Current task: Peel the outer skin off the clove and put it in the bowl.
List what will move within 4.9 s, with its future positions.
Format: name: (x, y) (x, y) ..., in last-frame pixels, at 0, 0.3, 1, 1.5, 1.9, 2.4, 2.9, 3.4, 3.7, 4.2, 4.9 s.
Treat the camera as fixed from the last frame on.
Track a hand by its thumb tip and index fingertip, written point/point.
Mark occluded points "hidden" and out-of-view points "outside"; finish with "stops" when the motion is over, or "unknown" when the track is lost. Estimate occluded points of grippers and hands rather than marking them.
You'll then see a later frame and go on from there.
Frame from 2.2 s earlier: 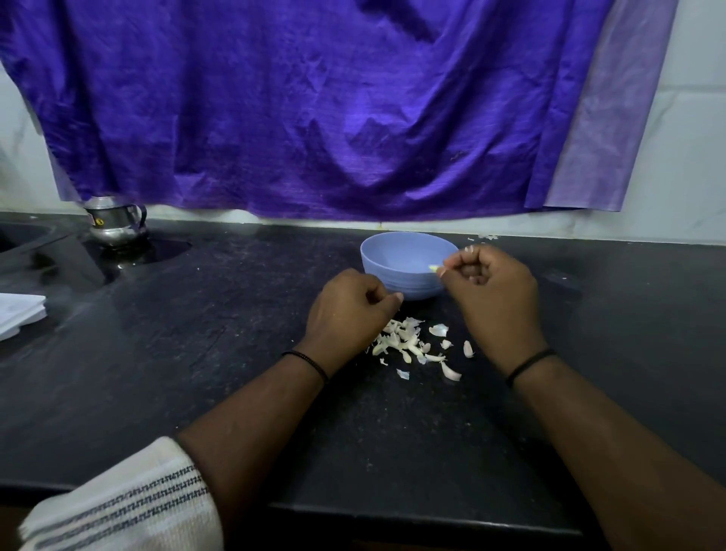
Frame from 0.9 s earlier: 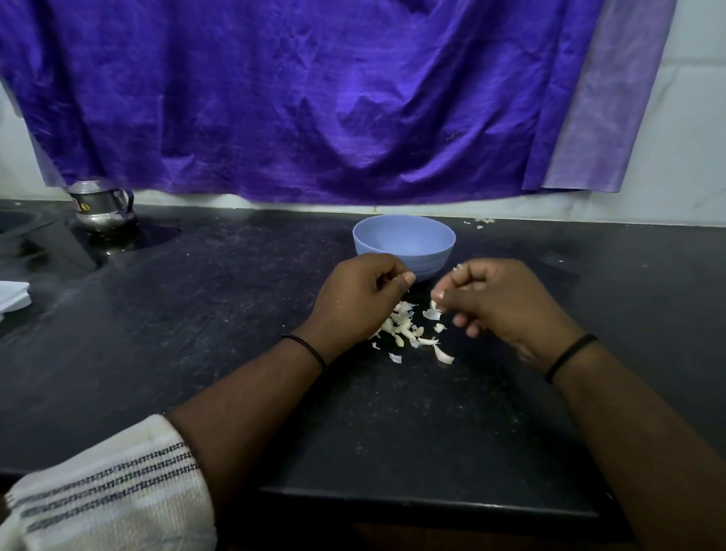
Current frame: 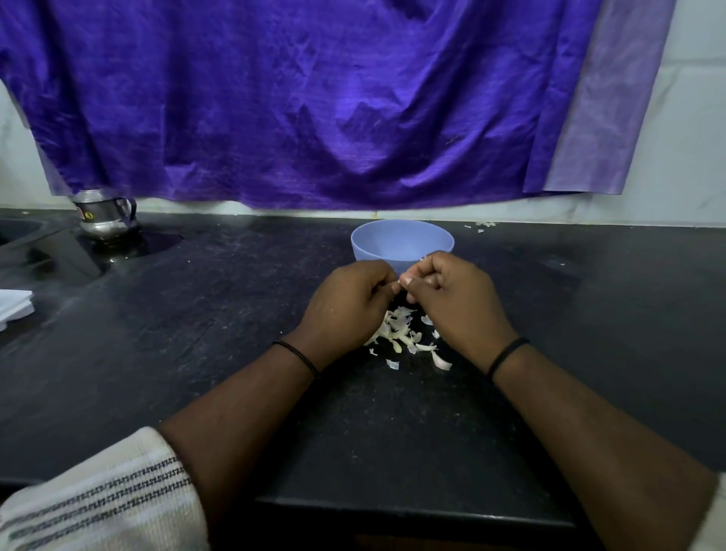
garlic clove: (413, 292) (407, 286) hidden hidden (401, 280) (400, 275) (413, 259) (406, 260) (410, 262) (402, 264) (397, 261)
left hand: (396, 283)/(392, 296) (400, 286)/(393, 300) (402, 292)/(394, 305) (398, 284)/(385, 306) (395, 282)/(387, 304) (386, 278)/(396, 291) (379, 270)/(380, 287) (389, 262)/(389, 269) (398, 265)/(402, 254) (394, 264)/(394, 262) (386, 263)/(390, 263)
right hand: (405, 275)/(408, 283) (414, 267)/(414, 300) (416, 282)/(420, 310) (410, 269)/(409, 301) (406, 265)/(405, 295) (405, 266)/(405, 292) (415, 247)/(408, 278) (409, 266)/(396, 258) (412, 269)/(414, 247) (403, 271)/(406, 252) (412, 266)/(413, 263)

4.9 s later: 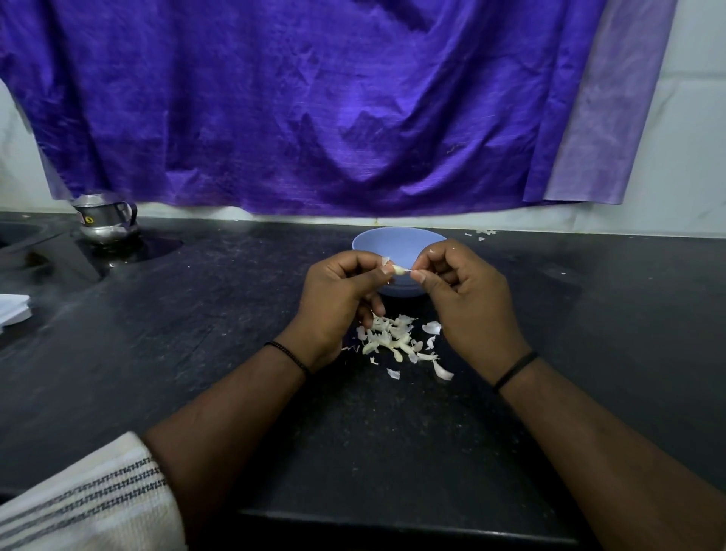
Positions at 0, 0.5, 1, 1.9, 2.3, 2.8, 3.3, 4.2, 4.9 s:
garlic clove: (398, 269) (396, 267) (400, 269) (402, 275) (400, 274) (401, 276) (406, 281) (403, 287) (404, 293)
left hand: (387, 271)/(391, 271) (386, 271)/(392, 269) (392, 271)/(394, 266) (395, 277)/(395, 279) (391, 275)/(391, 279) (393, 278)/(399, 285) (399, 285)/(402, 291) (394, 289)/(399, 295) (395, 294)/(398, 301)
right hand: (414, 274)/(415, 271) (425, 271)/(426, 271) (413, 267)/(415, 259) (421, 274)/(419, 281) (423, 282)/(411, 274) (409, 282)/(409, 284) (412, 284)/(410, 288) (409, 289)/(406, 299) (407, 298)/(411, 305)

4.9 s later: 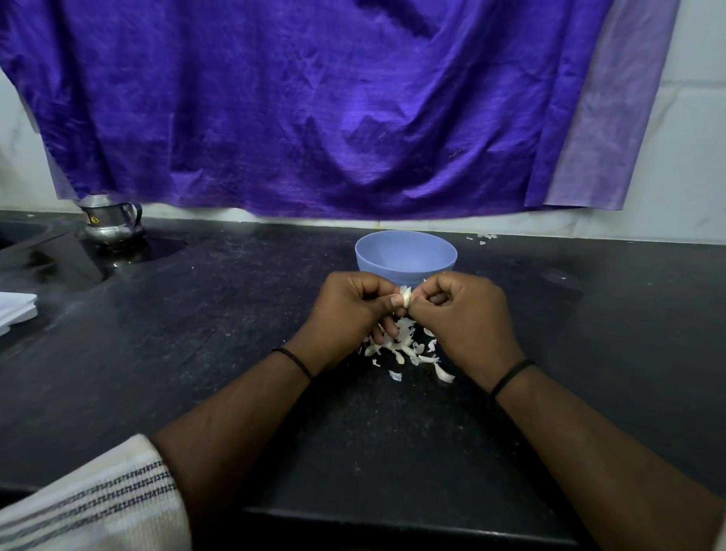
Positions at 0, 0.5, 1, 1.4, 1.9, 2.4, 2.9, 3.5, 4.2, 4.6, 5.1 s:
garlic clove: (406, 296) (404, 289) (406, 293) (407, 289) (405, 289) (408, 289) (394, 273) (401, 280) (405, 283) (402, 282) (410, 279)
left hand: (398, 297)/(401, 304) (404, 295)/(403, 297) (396, 290)/(402, 300) (404, 293)/(397, 289) (405, 292)/(399, 298) (402, 287)/(401, 299) (390, 275)/(397, 275) (396, 283)/(400, 278) (399, 285)/(402, 276) (398, 284)/(399, 274) (402, 282)/(407, 272)
right hand: (410, 301)/(413, 308) (411, 297)/(415, 301) (415, 296)/(417, 301) (414, 293)/(416, 297) (405, 295)/(412, 300) (407, 290)/(415, 299) (406, 294)/(413, 303) (414, 287)/(409, 289) (412, 292)/(406, 297) (405, 293)/(398, 296) (407, 289)/(398, 296)

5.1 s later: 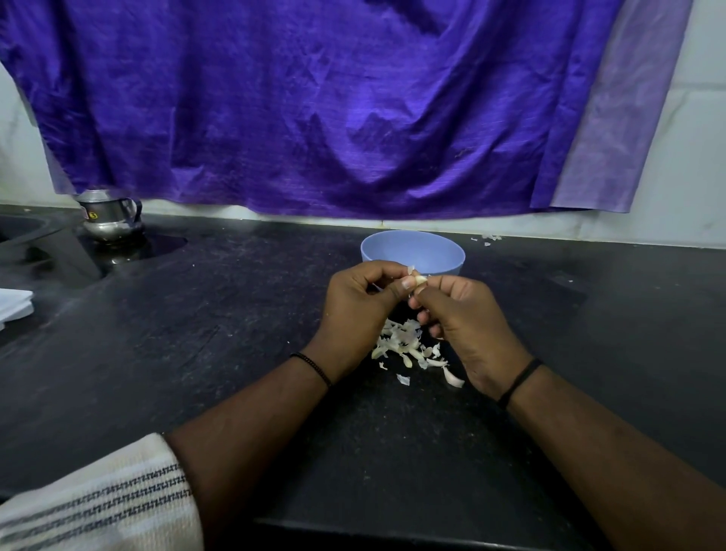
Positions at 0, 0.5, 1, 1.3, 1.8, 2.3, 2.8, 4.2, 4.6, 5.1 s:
garlic clove: (419, 281) (425, 282) (410, 282) (410, 282) (413, 287) (410, 285) (411, 284) (417, 284) (414, 288) (413, 303)
left hand: (411, 283)/(416, 273) (412, 276)/(412, 271) (397, 271)/(403, 288) (397, 270)/(403, 286) (404, 275)/(408, 287) (396, 275)/(405, 290) (405, 279)/(413, 291) (409, 288)/(417, 282) (409, 287)/(413, 287) (409, 299)/(413, 302)
right hand: (415, 291)/(406, 298) (430, 284)/(428, 294) (423, 289)/(417, 297) (418, 287)/(412, 294) (422, 294)/(418, 303) (424, 293)/(422, 299) (438, 289)/(437, 300) (421, 287)/(427, 288) (422, 288)/(420, 287) (418, 302)/(422, 304)

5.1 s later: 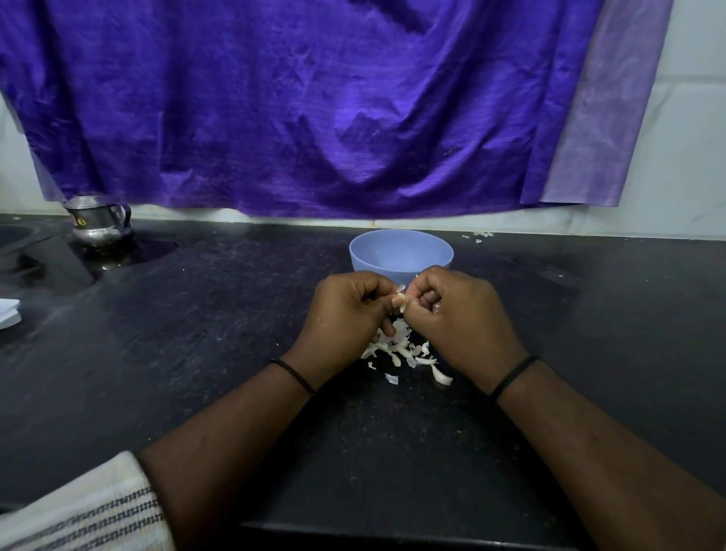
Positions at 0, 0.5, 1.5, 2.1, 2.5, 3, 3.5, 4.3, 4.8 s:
garlic clove: (400, 302) (400, 305) (401, 305) (406, 293) (405, 289) (394, 284) (401, 293) stops
left hand: (397, 298)/(400, 301) (393, 301)/(396, 303) (397, 293)/(398, 303) (399, 290)/(400, 296) (399, 297)/(402, 301) (387, 287)/(390, 291) (397, 294)/(400, 297) (398, 296)/(405, 298) (399, 289)/(401, 283)

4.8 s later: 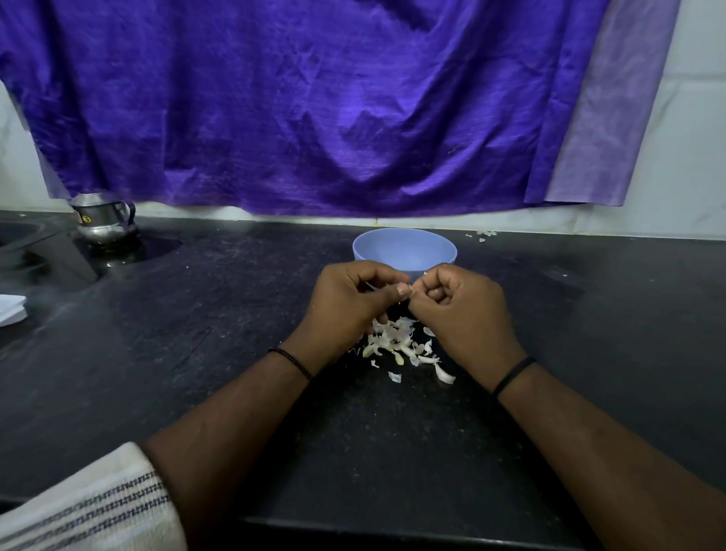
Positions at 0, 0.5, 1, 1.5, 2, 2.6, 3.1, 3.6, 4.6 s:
garlic clove: (408, 291) (399, 283) (399, 286) (398, 294) (400, 299) (395, 286) (388, 276) (390, 280) (405, 285)
left hand: (403, 288)/(405, 281) (391, 282)/(394, 277) (386, 280)/(394, 282) (391, 286)/(398, 293) (392, 289)/(398, 296) (382, 276)/(392, 287) (374, 267)/(385, 279) (377, 272)/(385, 275) (391, 288)/(398, 292)
right hand: (410, 294)/(415, 300) (421, 289)/(419, 297) (401, 293)/(404, 281) (397, 299)/(404, 291) (401, 302)/(405, 301) (406, 293)/(408, 293) (408, 288)/(411, 288) (401, 298)/(408, 301) (404, 297)/(411, 298)

